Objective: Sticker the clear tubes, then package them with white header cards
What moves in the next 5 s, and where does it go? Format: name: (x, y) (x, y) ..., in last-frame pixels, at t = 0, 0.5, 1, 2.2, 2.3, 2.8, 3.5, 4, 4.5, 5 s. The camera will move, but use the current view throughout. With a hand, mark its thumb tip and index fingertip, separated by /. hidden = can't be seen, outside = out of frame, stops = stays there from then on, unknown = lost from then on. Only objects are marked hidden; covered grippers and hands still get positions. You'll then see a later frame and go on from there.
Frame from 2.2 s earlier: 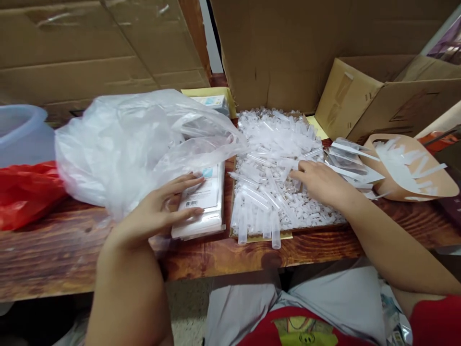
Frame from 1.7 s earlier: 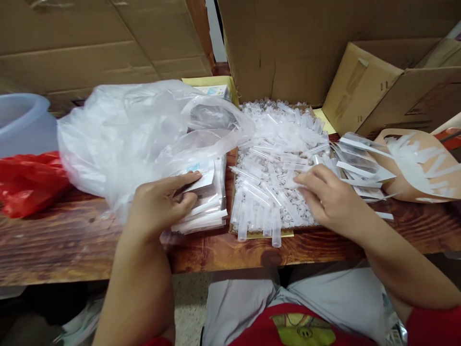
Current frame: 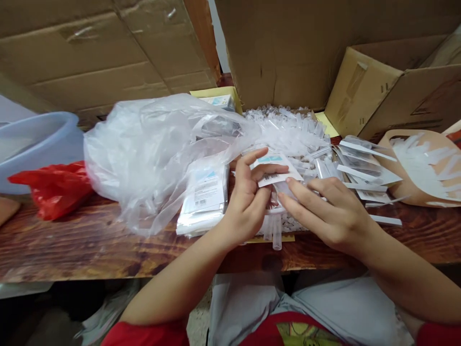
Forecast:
clear bag with white header card: (277, 171) (281, 169) (284, 169) (295, 163) (315, 149) (364, 154) (362, 159) stops
clear bag with white header card: (205, 188) (205, 188) (205, 188) (205, 188) (205, 188) (205, 188) (205, 193) (204, 187) (199, 189) (212, 202)
bunch of clear tubes: (282, 192) (292, 199) (297, 198) hidden hidden hidden hidden hidden hidden hidden
bunch of clear tubes: hidden hidden hidden hidden hidden hidden hidden (248, 176) (214, 191) (223, 225)
left hand: (274, 188)/(266, 153) (275, 189)/(268, 154) (294, 223)/(282, 157) (280, 195)/(274, 161) (277, 191)/(262, 154) (214, 196)/(211, 199) (194, 211)/(205, 188) (194, 205)/(208, 191) (186, 195)/(197, 185) (209, 208)/(214, 190)
right hand: (298, 210)/(274, 203) (299, 223)/(289, 165) (298, 215)/(293, 172) (305, 185)/(301, 183) (325, 169)/(325, 164) (357, 144)/(371, 133) (294, 169)/(289, 164) (260, 181)/(246, 175) (238, 214)/(213, 216) (247, 253)/(234, 241)

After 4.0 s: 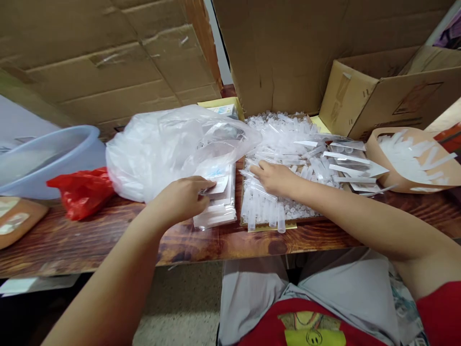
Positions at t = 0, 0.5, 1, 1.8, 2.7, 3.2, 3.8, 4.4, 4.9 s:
clear bag with white header card: (216, 182) (213, 182) (227, 188) (251, 192) (348, 148) hidden hidden hidden hidden
clear bag with white header card: hidden hidden hidden (216, 188) (216, 188) (216, 188) (218, 187) (225, 172) (303, 133)
bunch of clear tubes: (252, 173) (228, 179) (236, 206) (264, 214) hidden hidden hidden hidden hidden
bunch of clear tubes: hidden hidden hidden hidden hidden hidden hidden (256, 161) (285, 156)
left hand: (206, 198)/(217, 188) (201, 189)/(208, 182) (222, 197)/(225, 184) (254, 212)/(233, 191) (219, 197)/(218, 190) (212, 201)/(216, 181) (220, 203)/(217, 185) (199, 183)/(203, 168) (265, 158)/(267, 149)
right hand: (263, 177)/(249, 173) (247, 197)/(228, 198) (256, 227)/(245, 219) (271, 220)/(261, 190) (347, 141)/(358, 131) (294, 168)/(287, 162) (265, 164)/(256, 160) (266, 166)/(254, 165) (300, 179)/(283, 177)

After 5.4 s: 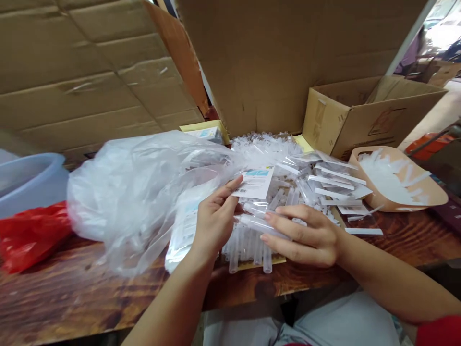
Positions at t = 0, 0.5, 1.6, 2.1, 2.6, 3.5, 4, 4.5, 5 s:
clear bag with white header card: (254, 187) (262, 190) (264, 184) (265, 180) (265, 174) (330, 162) stops
clear bag with white header card: (189, 221) (189, 221) (189, 221) (189, 221) (189, 221) (189, 221) (185, 231) (183, 221) (159, 236)
bunch of clear tubes: (258, 223) (259, 213) (271, 209) hidden hidden hidden hidden hidden hidden
left hand: (242, 196)/(243, 179) (258, 202)/(259, 183) (258, 206)/(259, 183) (271, 212)/(262, 182) (263, 208)/(254, 184) (196, 236)/(199, 220) (181, 244)/(199, 223) (174, 229)/(185, 212) (151, 233)/(166, 213)
right hand: (274, 246)/(264, 241) (270, 213)/(256, 204) (270, 215)/(265, 189) (285, 205)/(271, 190) (288, 197)/(270, 193) (283, 189)/(269, 183) (272, 188)/(264, 185) (248, 201)/(238, 198) (256, 206)/(242, 199)

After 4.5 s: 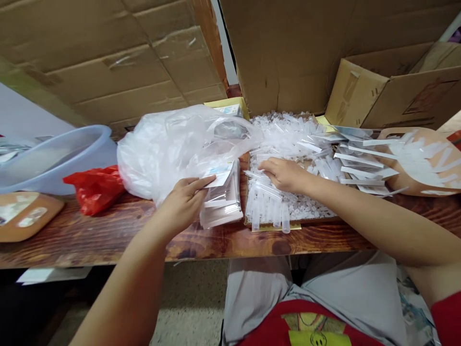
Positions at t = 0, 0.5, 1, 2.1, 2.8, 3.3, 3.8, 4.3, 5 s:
clear bag with white header card: (218, 177) (206, 180) (266, 154) (278, 159) (293, 145) hidden hidden hidden hidden
bunch of clear tubes: hidden (267, 173) (314, 137) (286, 183) hidden hidden hidden hidden hidden
left hand: (206, 189)/(212, 178) (191, 187)/(199, 175) (258, 163)/(257, 144) (269, 174)/(273, 150) (289, 183)/(291, 158) (236, 191)/(237, 187) (223, 203)/(219, 189) (221, 203)/(219, 190) (214, 206)/(223, 193)
right hand: (268, 174)/(258, 171) (275, 179)/(262, 171) (323, 155)/(320, 149) (289, 199)/(282, 158) (293, 175)/(292, 167) unknown

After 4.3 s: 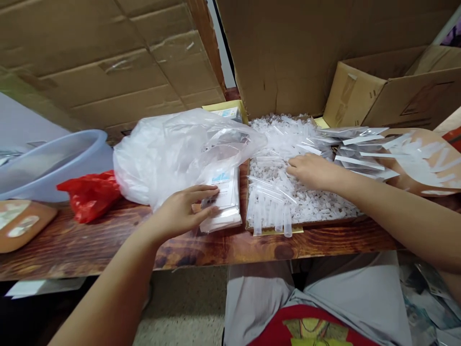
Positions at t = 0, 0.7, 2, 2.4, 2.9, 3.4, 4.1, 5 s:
clear bag with white header card: (221, 190) (224, 187) (266, 176) (292, 158) (299, 156) (301, 154) (302, 143) (334, 130)
bunch of clear tubes: hidden (261, 180) (274, 186) (294, 181) (304, 180) hidden hidden hidden
left hand: (221, 207)/(219, 194) (214, 210)/(223, 197) (266, 176)/(256, 151) (279, 168)/(260, 144) (288, 173)/(281, 148) (302, 195)/(293, 151) (288, 180)/(276, 150) (218, 206)/(215, 195)
right hand: (299, 173)/(293, 177) (270, 185)/(258, 179) (282, 200)/(269, 198) (303, 197)/(296, 150) (298, 186)/(291, 154) (311, 185)/(297, 157) (318, 163)/(302, 151) (301, 152)/(305, 149)

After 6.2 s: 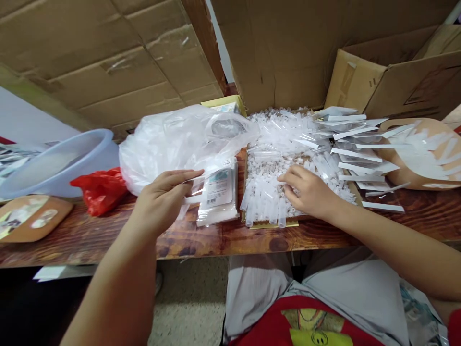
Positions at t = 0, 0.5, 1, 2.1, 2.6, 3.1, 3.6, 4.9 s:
clear bag with white header card: (194, 185) (250, 169) (280, 174) (364, 214) (355, 209) (336, 199) (323, 189) (316, 187)
bunch of clear tubes: (282, 184) (270, 177) (279, 185) (364, 251) hidden hidden hidden hidden
left hand: (194, 183)/(203, 173) (256, 172)/(259, 153) (268, 183)/(260, 154) (357, 269)/(359, 216) (344, 252)/(352, 214) (327, 234)/(339, 209) (243, 202)/(242, 198) (216, 204)/(214, 183)
right hand: (288, 185)/(277, 184) (301, 201)/(275, 202) (299, 201)/(285, 183) (366, 254)/(367, 232) (367, 244)/(362, 229) (351, 228)/(340, 218) (337, 199)/(332, 189) (330, 153)/(327, 160)

